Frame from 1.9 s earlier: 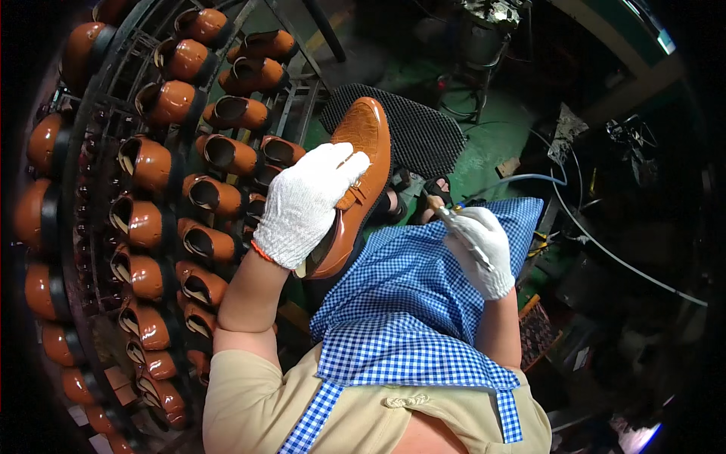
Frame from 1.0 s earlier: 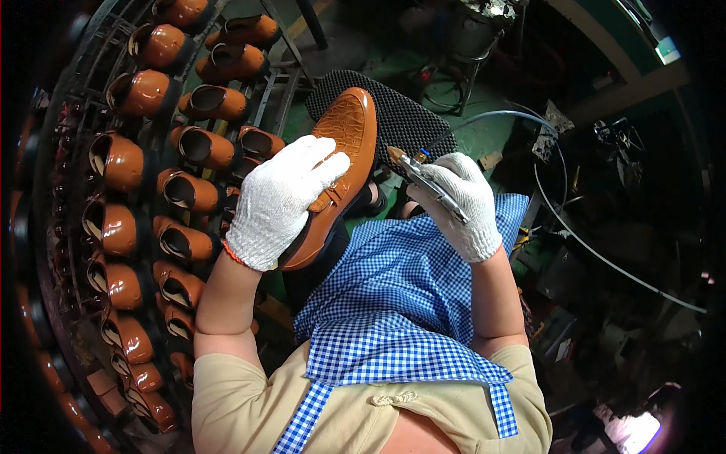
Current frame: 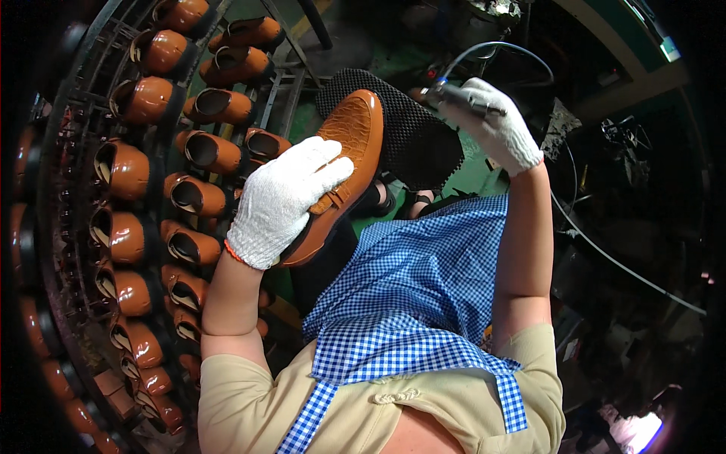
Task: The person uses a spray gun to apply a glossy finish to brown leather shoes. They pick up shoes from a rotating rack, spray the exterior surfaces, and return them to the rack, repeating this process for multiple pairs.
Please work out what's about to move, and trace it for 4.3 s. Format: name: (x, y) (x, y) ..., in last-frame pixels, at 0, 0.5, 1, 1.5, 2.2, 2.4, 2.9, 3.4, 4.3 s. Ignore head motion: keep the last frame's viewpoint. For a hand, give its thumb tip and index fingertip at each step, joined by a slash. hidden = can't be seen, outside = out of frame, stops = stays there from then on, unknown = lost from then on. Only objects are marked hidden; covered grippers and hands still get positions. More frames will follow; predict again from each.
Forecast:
brown leather loafer: (335, 178) (316, 212) (251, 301) (223, 339) (215, 384) (218, 356) (210, 371) stops
brown leather loafer: hidden hidden hidden hidden hidden hidden (223, 365) (236, 387) (391, 113)
metal spray gun with hose: (459, 100) (472, 145) (474, 154) (478, 155) (485, 131) (488, 130) (486, 133) (483, 119) (448, 168)
left hand: (320, 186)/(343, 161) (297, 207)/(323, 181) (259, 279)/(274, 253) (242, 312)/(247, 291) (214, 366)/(203, 348) (199, 332)/(196, 324) (220, 363)/(211, 369) (244, 386)/(242, 396) (402, 191)/(382, 186)
right hand: (445, 112)/(444, 105) (453, 153)/(461, 142) (452, 158)/(463, 151) (460, 153)/(462, 145) (473, 132)/(478, 119) (474, 130)/(479, 119) (473, 130)/(478, 114) (470, 118)/(477, 101) (427, 171)/(436, 158)

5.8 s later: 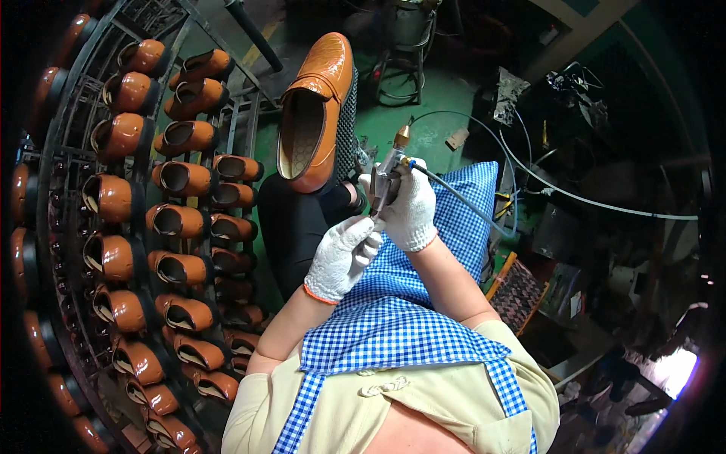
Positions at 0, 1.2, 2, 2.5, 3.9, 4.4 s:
metal spray gun with hose: (387, 176) (369, 183) (372, 188) (369, 189) (524, 135) (475, 116)
left hand: (364, 222)/(376, 222) (329, 199)/(275, 160) (271, 202)/(276, 177) (360, 239)/(345, 208) (502, 276)/(519, 253) (465, 313)/(487, 302)
right hand: (366, 189)/(382, 172) (360, 191)/(373, 181) (357, 194)/(363, 183) (371, 204)/(375, 180) (498, 179)/(562, 138) (452, 129)/(480, 116)

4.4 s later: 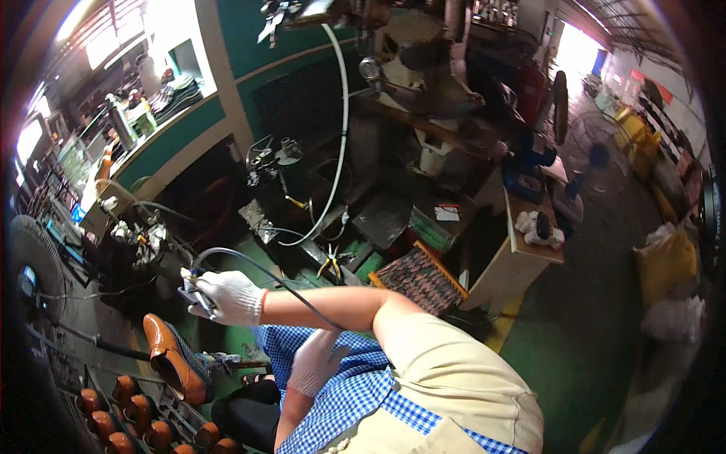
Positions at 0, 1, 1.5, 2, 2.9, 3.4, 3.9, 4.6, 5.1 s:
brown leather loafer: (174, 359) (172, 362) (170, 363) (166, 353) (166, 353) (169, 352) (170, 356) (167, 343) (169, 331)
metal spray gun with hose: (197, 294) (214, 355) (209, 360) (238, 338) (243, 360) (227, 357) (222, 358) (239, 358) (238, 337)
black mesh turntable platform: (194, 359) (191, 359) (185, 357) (185, 350) (186, 352) (185, 351) (185, 353) (184, 346) (177, 333)
left hand: (346, 352)/(344, 331) (214, 392)/(181, 395) (206, 388)/(171, 387) (201, 404)/(190, 391) (203, 413)/(191, 397) (204, 415)/(191, 399) (206, 419)/(193, 405) (196, 394)/(189, 378) (192, 361)/(180, 334)
right hand: (198, 311)/(200, 291) (220, 368)/(220, 364) (215, 373)/(215, 361) (238, 349)/(237, 341) (240, 368)/(238, 362) (227, 369)/(222, 363) (219, 370)/(218, 365) (236, 370)/(237, 364) (231, 348)/(235, 344)

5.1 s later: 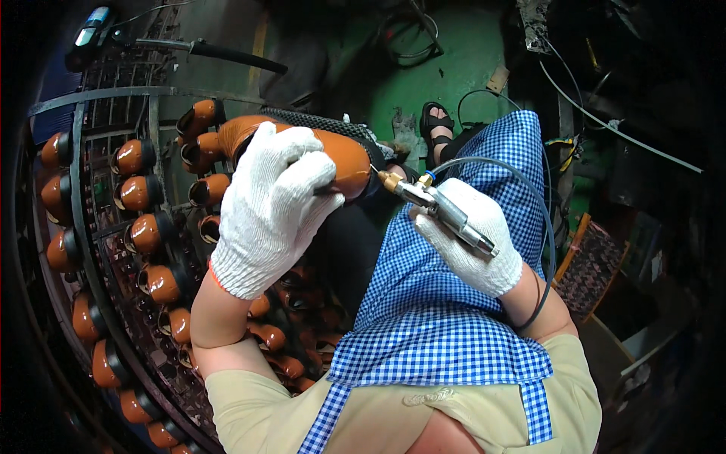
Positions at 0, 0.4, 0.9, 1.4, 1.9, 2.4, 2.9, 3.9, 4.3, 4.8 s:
brown leather loafer: (301, 153) (316, 105) (286, 139) (280, 139) (283, 153) (280, 163) (285, 165) (280, 153) stops
metal spray gun with hose: (438, 210) (417, 125) (384, 109) (370, 152) (369, 174) (392, 214) (431, 240) (374, 107) (366, 146) (352, 201)
black mesh turntable platform: (320, 127) (350, 132) (329, 128) (332, 124) (327, 116) (318, 126) (311, 127) (320, 165) (321, 154) (319, 145)
left hand: (319, 198)/(327, 162) (326, 85)/(302, 55) (300, 52)/(273, 38) (233, 195)/(220, 164) (295, 248)/(266, 222) (297, 257)/(293, 238) (321, 240)/(338, 200) (316, 54)/(279, 60) (305, 49)/(267, 57) (294, 51)/(256, 60)
right hand: (412, 221)/(422, 212) (391, 136)/(398, 129) (355, 120)/(362, 107) (350, 160)/(353, 143) (351, 186)/(350, 169) (375, 228)/(377, 210) (412, 254)/(420, 244) (351, 119)/(359, 110) (346, 156)/(351, 144) (335, 209)/(338, 197)

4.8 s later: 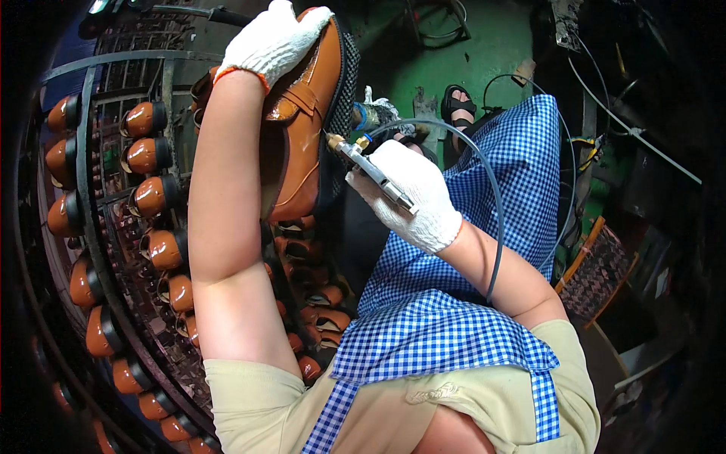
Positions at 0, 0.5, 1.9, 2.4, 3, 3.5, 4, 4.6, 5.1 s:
brown leather loafer: (299, 117) (298, 118) (331, 397) (307, 346) (304, 358) (304, 358) (304, 358) (304, 358) hidden
brown leather loafer: hidden hidden (246, 398) (246, 398) (246, 398) (251, 387) (271, 420) (223, 243) (317, 71)
metal spray gun with hose: (372, 173) (372, 204) (411, 43) (408, 30) (417, 50) (414, 41) (404, 51) (403, 68) (407, 81)
black mesh turntable platform: (340, 113) (339, 112) (353, 66) stops
left hand: (322, 15)/(280, 23) (320, 13)/(278, 28) (327, 415)/(327, 414) (317, 343)/(315, 345) (253, 386)/(240, 396) (261, 377)/(248, 385) (268, 414)/(276, 415) (263, 280)/(251, 273) (362, 149)/(346, 142)
right hand: (353, 180)/(358, 168) (365, 209)/(369, 196) (385, 44)/(399, 33) (384, 38)/(398, 19) (395, 61)/(407, 28) (393, 51)/(405, 19) (382, 59)/(396, 34) (384, 77)/(387, 44) (384, 96)/(394, 81)

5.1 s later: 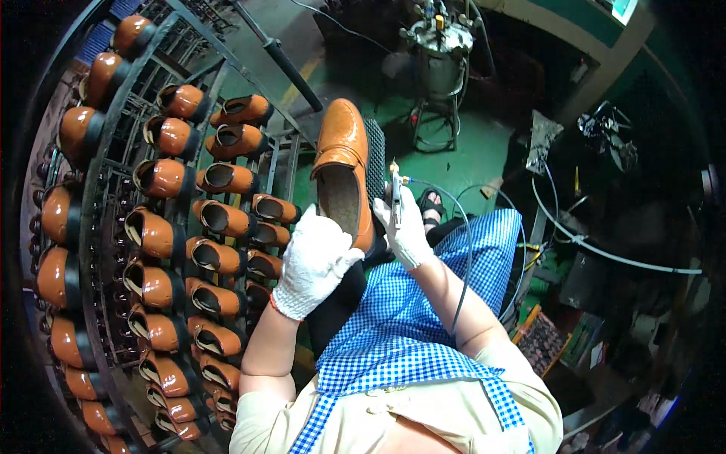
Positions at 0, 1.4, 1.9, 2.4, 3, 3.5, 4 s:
brown leather loafer: (341, 176) (340, 177) (351, 180) (357, 175) (364, 172) (366, 177) (349, 175)
metal spray gun with hose: (396, 196) (403, 244) (412, 261) (437, 275) (454, 263) (451, 184) (409, 198)
black mesh turntable platform: (373, 170) (364, 181) (373, 180) (374, 180) (361, 157) (383, 181) (377, 159)
left hand: (358, 255)/(346, 245) (305, 267)/(312, 255) (318, 271)/(339, 254) (364, 255)/(382, 238) (437, 192)/(431, 190) (424, 108)/(400, 95) (342, 89)/(328, 81)
right hand: (374, 205)/(384, 193) (386, 257)/(391, 246) (396, 271)/(401, 263) (418, 286)/(425, 280) (432, 268)/(440, 262) (431, 185)/(437, 180) (391, 203)/(398, 192)

